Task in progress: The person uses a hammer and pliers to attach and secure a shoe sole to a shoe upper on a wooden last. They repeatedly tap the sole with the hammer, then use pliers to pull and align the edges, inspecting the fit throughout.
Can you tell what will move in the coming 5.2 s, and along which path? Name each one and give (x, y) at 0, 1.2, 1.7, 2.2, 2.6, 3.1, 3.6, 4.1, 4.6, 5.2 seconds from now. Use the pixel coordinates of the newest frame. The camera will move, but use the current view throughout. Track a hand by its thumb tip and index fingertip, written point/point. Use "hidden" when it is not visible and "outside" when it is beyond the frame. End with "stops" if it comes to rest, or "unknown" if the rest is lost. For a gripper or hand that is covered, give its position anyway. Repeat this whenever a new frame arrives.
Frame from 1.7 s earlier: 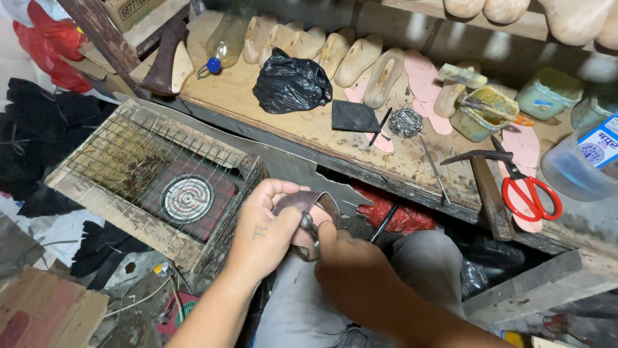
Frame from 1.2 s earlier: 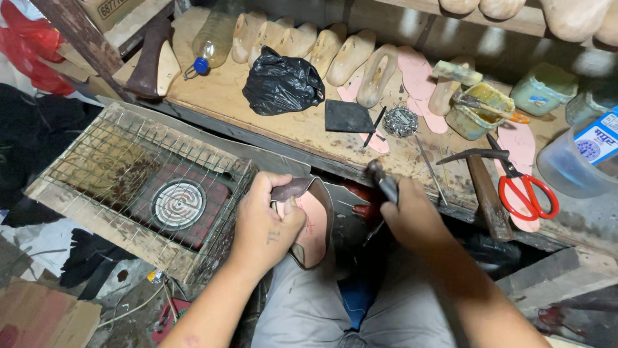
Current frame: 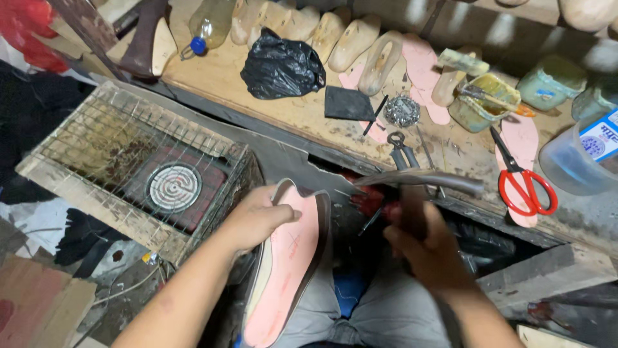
brown shoe on wooden last: (287, 256) (269, 200) (283, 193) (293, 196) (277, 190) (271, 187) (256, 187) (265, 181) (286, 239) (299, 284)
wooden-handled hammer: (413, 201) (471, 171) (480, 191) stops
left hand: (293, 215)/(298, 205) (243, 163)/(248, 147) (238, 156)/(253, 138) (266, 190)/(282, 176) (252, 166)/(274, 163) (249, 165)/(266, 159) (242, 174)/(244, 169) (244, 173)/(259, 162) (273, 185)/(305, 198) (289, 258)/(300, 225)
right hand: (390, 232)/(400, 216) (460, 181)/(486, 180) (383, 196)/(367, 199) (326, 225)/(333, 219) (337, 208)/(325, 201) (308, 245)/(315, 225) (300, 235)/(317, 232) (336, 218)/(332, 204) (308, 262)/(292, 233) (318, 254)/(315, 230)

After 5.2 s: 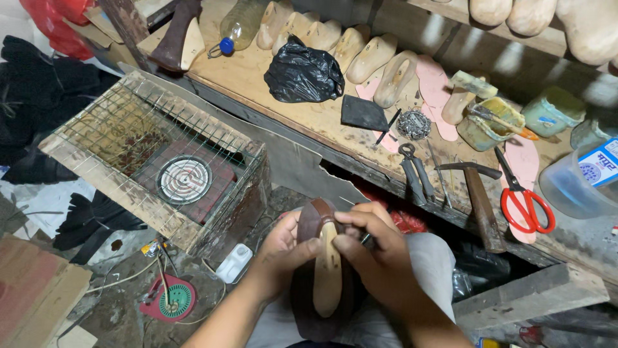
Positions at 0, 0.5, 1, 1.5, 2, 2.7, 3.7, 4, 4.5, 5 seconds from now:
brown shoe on wooden last: (322, 266) (312, 284) (296, 288) (305, 283) (282, 209) (322, 246) (326, 285) (324, 288) (323, 233) (329, 226)
left hand: (315, 241)/(323, 215) (309, 275)/(317, 259) (288, 263)/(303, 251) (281, 240)/(303, 239) (234, 209)/(241, 203) (298, 229)/(316, 219) (301, 248)/(311, 248) (298, 251)/(308, 253) (300, 193)/(306, 195) (301, 190)/(306, 190)
right hand: (342, 240)/(340, 218) (307, 322)/(326, 313) (300, 319)/(315, 298) (326, 259)/(324, 265) (345, 239)/(317, 264) (349, 275)/(328, 244) (364, 254)/(355, 248) (359, 249)/(351, 250) (355, 192)/(345, 192) (352, 190)/(345, 187)

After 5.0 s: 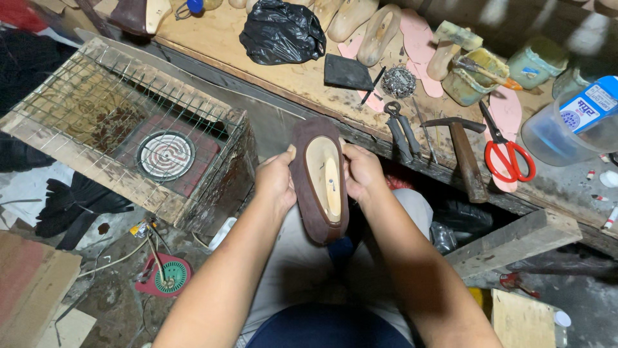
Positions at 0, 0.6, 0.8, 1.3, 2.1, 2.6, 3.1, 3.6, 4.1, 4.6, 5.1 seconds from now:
brown shoe on wooden last: (321, 181) (318, 196) (319, 220) (315, 242) (345, 180) (328, 204) (338, 212) (321, 224) (342, 203) (344, 211) (348, 203)
metal lasting pliers: (401, 130) (401, 130) (401, 130) (401, 130) (392, 127) (409, 121) (384, 220) (376, 235) (371, 212) (365, 220) (375, 224)
left hand: (293, 148)/(298, 148) (292, 162)/(301, 160) (292, 184)/(307, 181) (292, 201)/(317, 198) (357, 205)/(345, 165) (362, 225)/(355, 187) (353, 216)/(354, 190) (359, 239)/(362, 209) (355, 206)/(358, 181) (358, 208)/(363, 187) (362, 203)/(362, 183)
right hand: (341, 146)/(334, 144) (347, 155)/(336, 157) (347, 178)/(337, 179) (343, 198)/(332, 193) (384, 151)/(403, 131) (403, 135)/(401, 125) (380, 243)/(380, 229) (379, 260)/(391, 245) (373, 222)/(388, 219) (380, 239)/(388, 234) (383, 243)/(391, 232)

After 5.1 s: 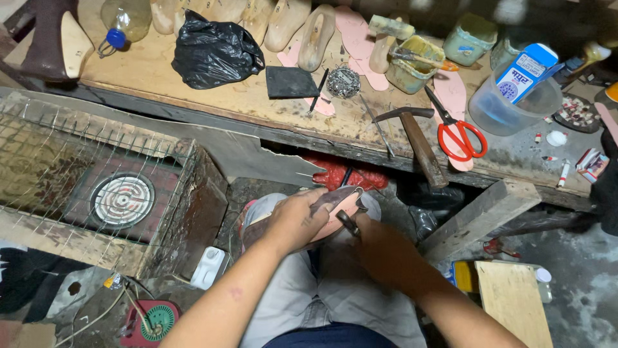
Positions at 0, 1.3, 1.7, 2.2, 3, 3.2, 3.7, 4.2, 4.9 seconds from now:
brown shoe on wooden last: (314, 213) (272, 228) (299, 220) (299, 228) (298, 213) (297, 211) (297, 207) (271, 207) (250, 179)
metal lasting pliers: (348, 223) (308, 209) (314, 269) (303, 265) (288, 243) (287, 242) (291, 239) (324, 181) (336, 196)
left hand: (326, 210)/(324, 191) (263, 252)/(252, 218) (280, 254)/(276, 223) (281, 264)/(274, 234) (277, 231)/(279, 209) (278, 223)/(275, 207) (269, 237)/(267, 202) (223, 209)/(206, 212) (230, 185)/(247, 167)
right hand: (352, 242)/(358, 231) (306, 219)/(307, 201) (316, 292)/(311, 280) (307, 276)/(313, 262) (296, 259)/(305, 245) (297, 259)/(305, 245) (292, 252)/(300, 236) (318, 195)/(311, 193) (324, 207)/(322, 197)

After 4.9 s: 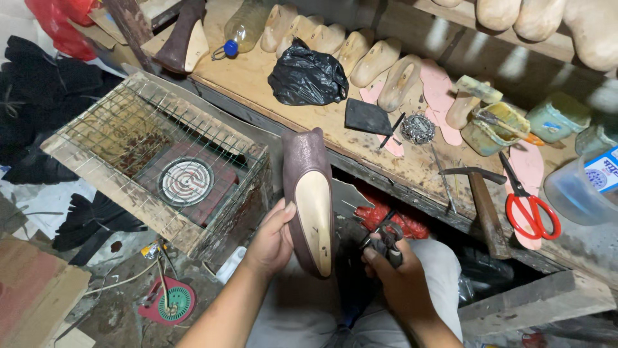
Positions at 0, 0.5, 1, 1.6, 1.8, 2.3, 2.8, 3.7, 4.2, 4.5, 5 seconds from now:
brown shoe on wooden last: (309, 205) (299, 191) (304, 203) (299, 192) (305, 201) (309, 240) (311, 222) (299, 230) (303, 222) (302, 223) (317, 240)
metal lasting pliers: (388, 246) (377, 242) (368, 248) (350, 252) (358, 244) (383, 235) (412, 165) (421, 169) (414, 173) (414, 173) (360, 243)
left hand: (291, 206)/(308, 193) (279, 185)/(302, 177) (280, 190)/(309, 184) (290, 200)/(302, 186) (300, 215)/(307, 197) (255, 195)/(310, 209) (291, 218)/(309, 204) (278, 208)/(304, 203) (275, 198)/(305, 196) (274, 200)/(304, 198) (284, 214)/(326, 221)
right hand: (370, 251)/(369, 240) (362, 256)/(364, 248) (340, 257)/(353, 236) (327, 257)/(335, 242) (331, 256)/(344, 243) (378, 233)/(368, 211) (406, 184)/(422, 167) (408, 188)/(422, 171) (409, 189)/(426, 167) (414, 191)/(430, 167) (334, 262)/(341, 227)

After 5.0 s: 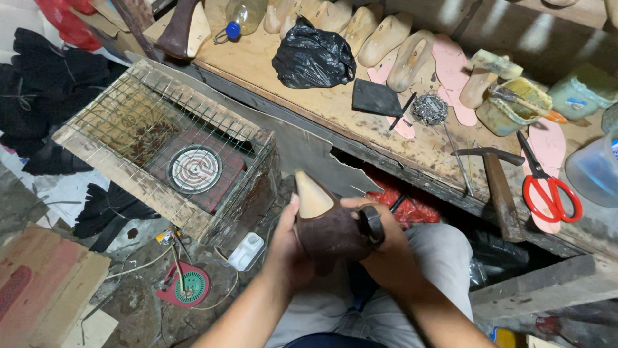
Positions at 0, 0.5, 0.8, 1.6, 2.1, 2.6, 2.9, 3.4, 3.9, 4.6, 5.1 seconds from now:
brown shoe on wooden last: (326, 222) (313, 206) (312, 209) (315, 210) (323, 194) (328, 189) (314, 196) (339, 234) (339, 238) (336, 241) (353, 251)
metal lasting pliers: (370, 224) (356, 189) (368, 191) (343, 238) (377, 205) (379, 182) (364, 185) (354, 214) (364, 211) (351, 223) (342, 263)
left hand: (293, 197)/(335, 204) (296, 214)/(276, 188) (312, 202)/(307, 176) (325, 214)/(319, 186) (321, 180)/(302, 158) (331, 187)/(316, 151) (293, 177)/(277, 162) (322, 228)/(325, 207) (330, 233)/(338, 213) (328, 231)/(340, 217) (320, 250)/(333, 235)
right hand: (344, 244)/(351, 209) (331, 208)/(338, 189) (345, 206)/(349, 194) (323, 253)/(326, 240) (350, 221)/(358, 201) (350, 194)/(362, 176) (347, 197)/(359, 178) (354, 229)/(356, 206) (354, 221)/(357, 208) (354, 228)/(352, 213) (335, 288)/(332, 278)

